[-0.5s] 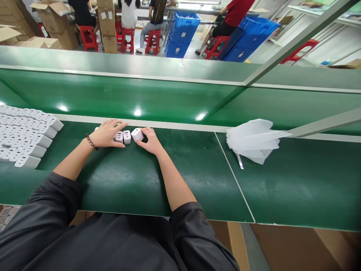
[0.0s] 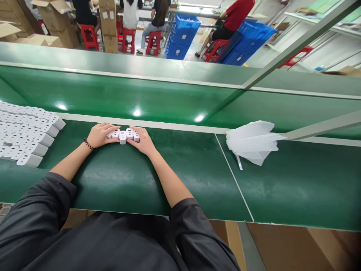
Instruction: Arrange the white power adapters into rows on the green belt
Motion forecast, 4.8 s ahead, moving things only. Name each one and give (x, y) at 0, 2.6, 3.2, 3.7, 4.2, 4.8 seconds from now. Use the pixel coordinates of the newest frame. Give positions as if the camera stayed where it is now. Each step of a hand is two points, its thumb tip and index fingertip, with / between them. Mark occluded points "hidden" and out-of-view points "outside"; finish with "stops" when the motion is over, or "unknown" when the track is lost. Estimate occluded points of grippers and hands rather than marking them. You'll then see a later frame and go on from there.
white power adapter: (135, 136) hidden hidden hidden (135, 126) (135, 126)
row of white power adapters: (117, 135) hidden hidden hidden (115, 124) (115, 124)
white power adapter: hidden hidden (184, 226) outside (196, 177) (116, 147)
white power adapter: hidden hidden hidden hidden (195, 185) (121, 147)
white power adapter: hidden hidden hidden hidden (203, 205) (133, 150)
right hand: (128, 140)/(128, 127) (176, 226)/(174, 229) (187, 230)/(185, 231) outside (189, 184)/(196, 167) (121, 147)/(113, 145)

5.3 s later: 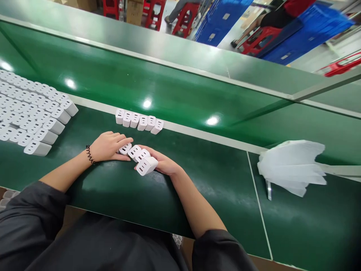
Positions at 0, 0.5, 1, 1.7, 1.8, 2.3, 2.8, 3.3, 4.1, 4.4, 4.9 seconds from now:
white power adapter: (122, 149) hidden hidden (107, 145) (107, 145) (111, 148) (118, 152) (119, 156) hidden hidden (127, 152)
white power adapter: (127, 148) (126, 151) (128, 150) (118, 149) (118, 149) (119, 150) (124, 152) (124, 155) (131, 166) (132, 164) (133, 159)
white power adapter: (135, 152) (131, 156) (135, 158) (129, 154) (129, 154) (129, 154) (130, 154) (129, 157) (137, 169) (138, 172) (142, 168)
white power adapter: (142, 157) (138, 159) (143, 165) (137, 164) (137, 164) (137, 164) (138, 164) (145, 177) (145, 177) (147, 176) hidden
white power adapter: hidden hidden hidden (154, 170) (154, 170) (154, 170) (155, 172) (155, 173) (154, 175) (154, 178) (154, 178)
white power adapter: (147, 166) (145, 165) (151, 171) (170, 166) (170, 166) (167, 173) hidden hidden hidden hidden (159, 195)
left hand: (131, 159)/(131, 141) (130, 163)/(134, 144) (132, 162)/(135, 149) (121, 160)/(128, 133) (114, 157)/(121, 127) (116, 156)/(128, 138) (128, 162)/(133, 147) (129, 165)/(132, 151) (140, 181)/(141, 164) (142, 181)/(144, 164) (148, 197)/(157, 190)
right hand: (144, 163)/(135, 146) (143, 165)/(133, 153) (152, 168)/(142, 157) (178, 173)/(166, 158) (173, 176)/(165, 156) (167, 180)/(157, 166) (133, 169)/(141, 147) (151, 183)/(143, 160) (149, 181)/(147, 167) (146, 185)/(148, 168) (163, 171)/(157, 155)

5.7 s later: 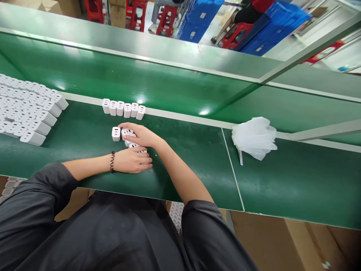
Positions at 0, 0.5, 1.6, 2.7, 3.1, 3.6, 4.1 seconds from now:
white power adapter: (116, 134) (116, 134) (109, 123) (105, 116) (106, 115) hidden hidden
white power adapter: (127, 134) (145, 137) (124, 136) (112, 118) (111, 116) stops
white power adapter: (130, 143) (144, 144) hidden (122, 118) (118, 116) stops
white power adapter: hidden (147, 151) hidden (130, 123) (129, 118) stops
white power adapter: hidden hidden (166, 144) (166, 144) (166, 144) (146, 129) (136, 123)
white power adapter: (157, 155) (164, 151) (164, 151) (164, 151) (164, 151) (153, 135) (144, 122)
left hand: (145, 168)/(151, 167) (136, 167)/(144, 171) (116, 129)/(115, 112) (116, 125)/(118, 113) (115, 125)/(118, 117) (118, 128)/(122, 119) (122, 129)/(126, 118)
right hand: (125, 135)/(118, 128) (144, 137)/(140, 130) (124, 142)/(119, 132) (128, 129)/(126, 114) (155, 141)/(149, 125) (141, 130)/(145, 121) (138, 128)/(145, 117)

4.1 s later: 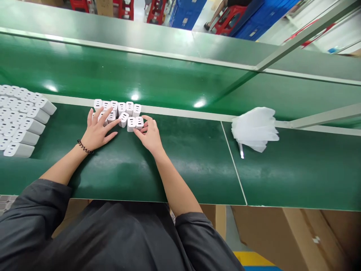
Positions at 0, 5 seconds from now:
left hand: (116, 132)/(120, 120) (238, 230)/(255, 207)

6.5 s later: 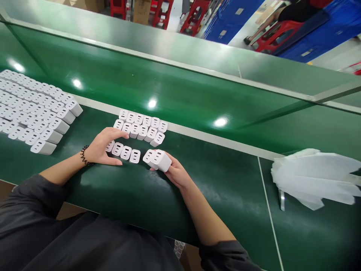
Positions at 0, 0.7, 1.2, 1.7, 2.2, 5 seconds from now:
row of white power adapters: (122, 152) (125, 154) (130, 155) (131, 154) (133, 151) hidden
left hand: (124, 164)/(129, 136) (145, 169)/(148, 156) (125, 162)/(132, 139) (129, 158)/(134, 143) (132, 158)/(138, 137) outside
right hand: (158, 161)/(152, 151) (161, 165)/(158, 152) (152, 167)/(155, 152) (156, 167)/(156, 154) (135, 165)/(141, 141) outside/(229, 256)

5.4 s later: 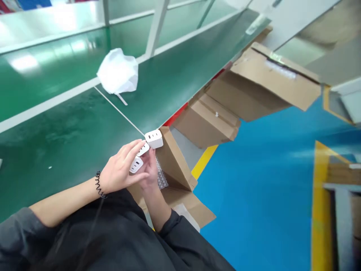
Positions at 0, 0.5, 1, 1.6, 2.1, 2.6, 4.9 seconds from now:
white power adapter: (154, 139) outside outside outside outside outside hidden
white power adapter: (143, 148) outside outside outside outside hidden hidden
white power adapter: (135, 165) outside outside outside outside hidden hidden
left hand: (148, 173)/(145, 140) outside outside outside outside outside unknown
right hand: (149, 147)/(145, 140) outside outside outside outside outside (146, 190)/(145, 183)

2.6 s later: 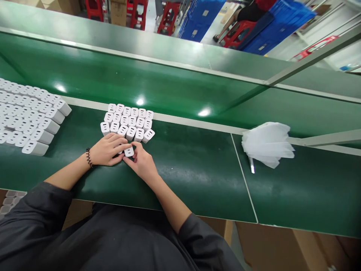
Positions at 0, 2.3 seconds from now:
right hand: (124, 158)/(128, 144) (177, 231)/(179, 223)

